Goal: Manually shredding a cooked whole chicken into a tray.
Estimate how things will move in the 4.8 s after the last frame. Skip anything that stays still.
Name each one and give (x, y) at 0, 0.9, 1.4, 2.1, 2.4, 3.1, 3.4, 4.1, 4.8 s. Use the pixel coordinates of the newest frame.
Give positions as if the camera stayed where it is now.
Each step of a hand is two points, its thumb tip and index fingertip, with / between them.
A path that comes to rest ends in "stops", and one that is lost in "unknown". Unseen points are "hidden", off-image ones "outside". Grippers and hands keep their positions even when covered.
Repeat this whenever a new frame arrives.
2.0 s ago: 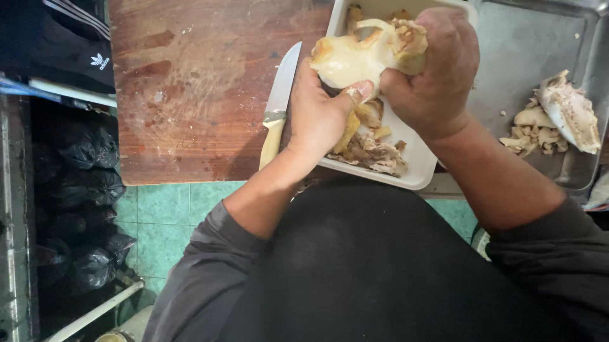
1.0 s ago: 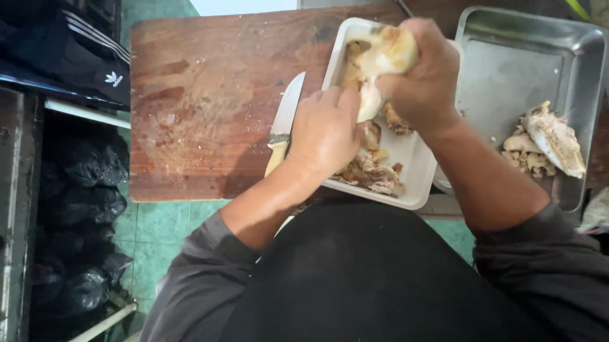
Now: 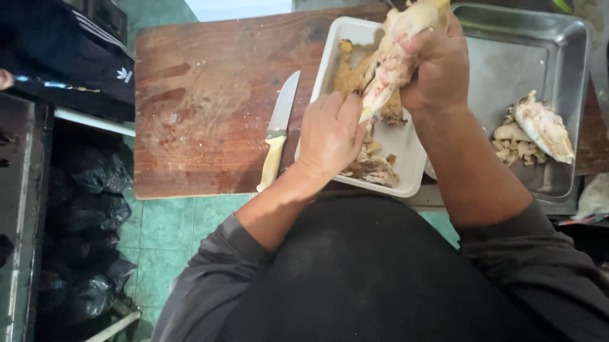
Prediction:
cooked chicken piece with bone: (398, 52) (471, 83) (477, 96) (492, 96) (489, 104) (478, 113) (477, 115) (473, 105) (490, 99)
left hand: (366, 123)/(358, 106) (451, 123)/(436, 82) (477, 110)/(472, 95) (465, 114)/(479, 92) (474, 114)/(485, 98) (472, 117)/(477, 106) (477, 120)/(478, 109) (461, 116)/(462, 101) (485, 114)/(490, 79)
right hand: (409, 42)/(414, 18) (465, 109)/(485, 58) (456, 116)/(486, 87) (502, 105)/(498, 69) (510, 96)/(492, 83) (482, 110)/(494, 97) (495, 111)/(493, 97) (487, 97)/(482, 89) (475, 115)/(496, 81)

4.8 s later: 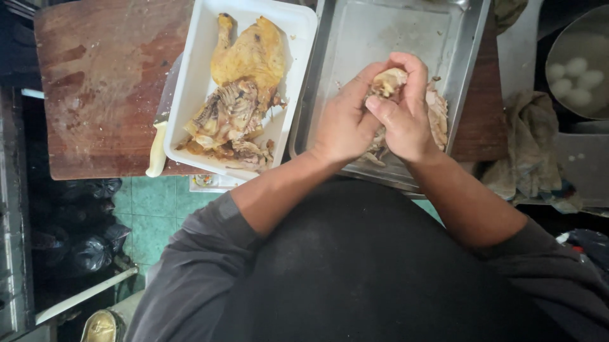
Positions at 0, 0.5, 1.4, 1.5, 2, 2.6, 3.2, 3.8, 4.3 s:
cooked chicken piece with bone: (387, 84) (402, 83) (405, 85) (405, 84) (402, 80) (408, 86) (398, 87) (386, 103) (382, 103)
left hand: (382, 103)/(383, 62) (384, 96)/(389, 72) (378, 104)/(378, 92) (378, 107)/(379, 94) (382, 105)/(378, 90) (371, 109)/(378, 101) (373, 115)/(370, 78) (384, 119)/(392, 92) (389, 123)/(392, 107)
right hand: (376, 102)/(396, 61) (415, 68)/(401, 68) (445, 53)/(404, 61) (447, 50)/(405, 60) (400, 68)/(406, 58) (411, 81)/(399, 70) (395, 104)/(386, 83) (384, 129)/(386, 76) (387, 133)/(388, 60)

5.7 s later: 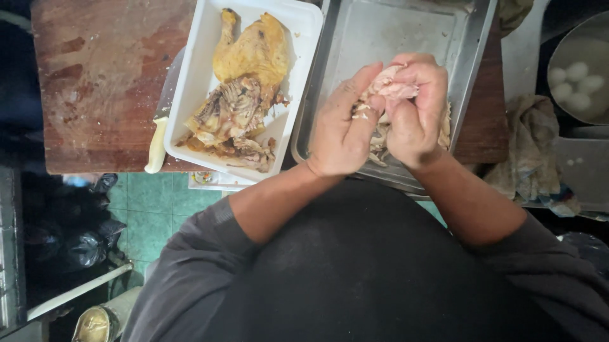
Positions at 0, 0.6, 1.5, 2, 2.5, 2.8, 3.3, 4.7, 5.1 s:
cooked chicken piece with bone: (391, 85) (387, 89) (384, 108) (366, 111) (366, 122) (361, 125) (360, 127) (347, 130) (351, 123)
left hand: (374, 103)/(375, 67) (366, 104)/(366, 69) (382, 123)/(385, 83) (363, 132)/(361, 102) (362, 147)/(357, 124) (355, 145)/(355, 122) (353, 143)/(353, 124) (348, 144)/(342, 122) (343, 139)/(346, 112)
right hand: (399, 99)/(404, 76) (418, 60)/(410, 61) unknown

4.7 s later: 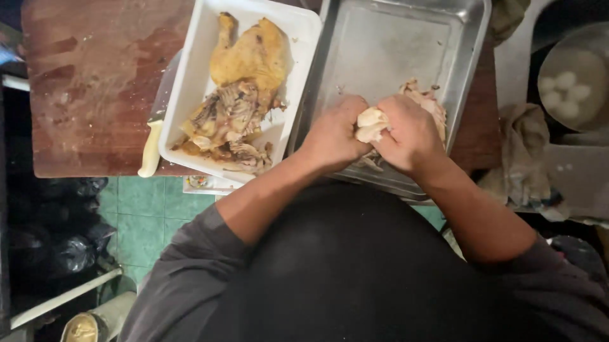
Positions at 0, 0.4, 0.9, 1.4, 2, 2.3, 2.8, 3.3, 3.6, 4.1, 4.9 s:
cooked chicken piece with bone: (372, 123) (379, 116) (373, 128) (371, 108) (378, 103) (385, 107) (380, 118) (386, 123) (384, 122) (382, 128) (374, 127)
left hand: (372, 138)/(367, 116) (369, 132)/(374, 106) (366, 134)/(364, 118) (361, 115)/(366, 126) (358, 123)/(368, 102) (355, 116)/(366, 108) (348, 108)/(348, 105) (358, 116)/(368, 120) (361, 129)/(370, 121) (353, 127)/(355, 117) (359, 135)/(366, 109)
right hand: (376, 129)/(378, 111) (387, 128)/(388, 104) (376, 126)/(377, 112) (382, 116)/(375, 105) (391, 96)/(378, 90) (390, 112)/(378, 99) (380, 123)/(372, 121) (393, 123)/(372, 120) (392, 126)/(379, 114) (380, 132)/(379, 116) (383, 139)/(375, 110)

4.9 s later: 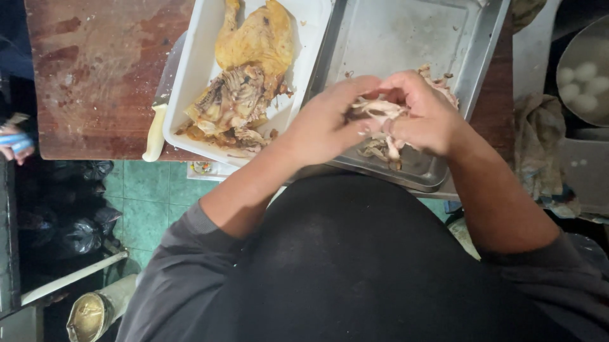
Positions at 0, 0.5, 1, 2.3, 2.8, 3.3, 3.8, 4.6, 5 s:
cooked chicken piece with bone: (381, 112) (378, 99) (391, 111) (388, 80) (382, 91) (392, 85) (386, 101) (403, 91) (404, 89)
left hand: (365, 120)/(373, 93) (360, 110)/(363, 86) (373, 125)/(378, 118) (382, 100)/(390, 90) (381, 105)/(381, 114) (373, 111)/(363, 103) (386, 112)/(384, 84) (397, 112)/(395, 95) (395, 107)/(396, 91)
right hand: (390, 125)/(381, 94) (390, 111)/(379, 78) (403, 124)/(378, 106) (404, 84)/(395, 59) (390, 93)/(373, 65) (407, 81)/(399, 61) (405, 82)/(382, 81) (423, 68)/(371, 69) (413, 75)/(389, 77)

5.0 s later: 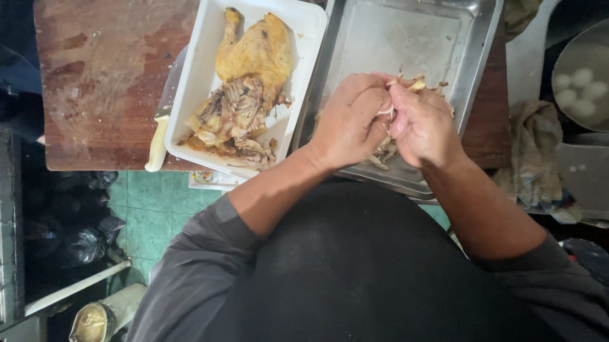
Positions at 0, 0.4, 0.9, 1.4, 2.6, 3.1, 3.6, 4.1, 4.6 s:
cooked chicken piece with bone: (395, 99) (395, 98) (397, 100) (398, 98) (407, 82) (399, 95) (399, 90) (381, 100) (341, 122)
left hand: (386, 116)/(387, 101) (385, 120)/(386, 103) (378, 107)/(379, 97) (387, 120)/(384, 106) (370, 122)/(358, 97) (369, 107)/(376, 99) (364, 124)/(360, 114) (365, 113)/(365, 95) (320, 163)/(312, 134)
right hand: (403, 86)/(381, 87) (409, 87)/(377, 78) (390, 109)/(380, 81) (401, 99)/(382, 77) (429, 70)/(412, 66) (423, 78)/(402, 85) (421, 70)/(405, 73) (391, 83)/(387, 83) (349, 113)/(343, 111)

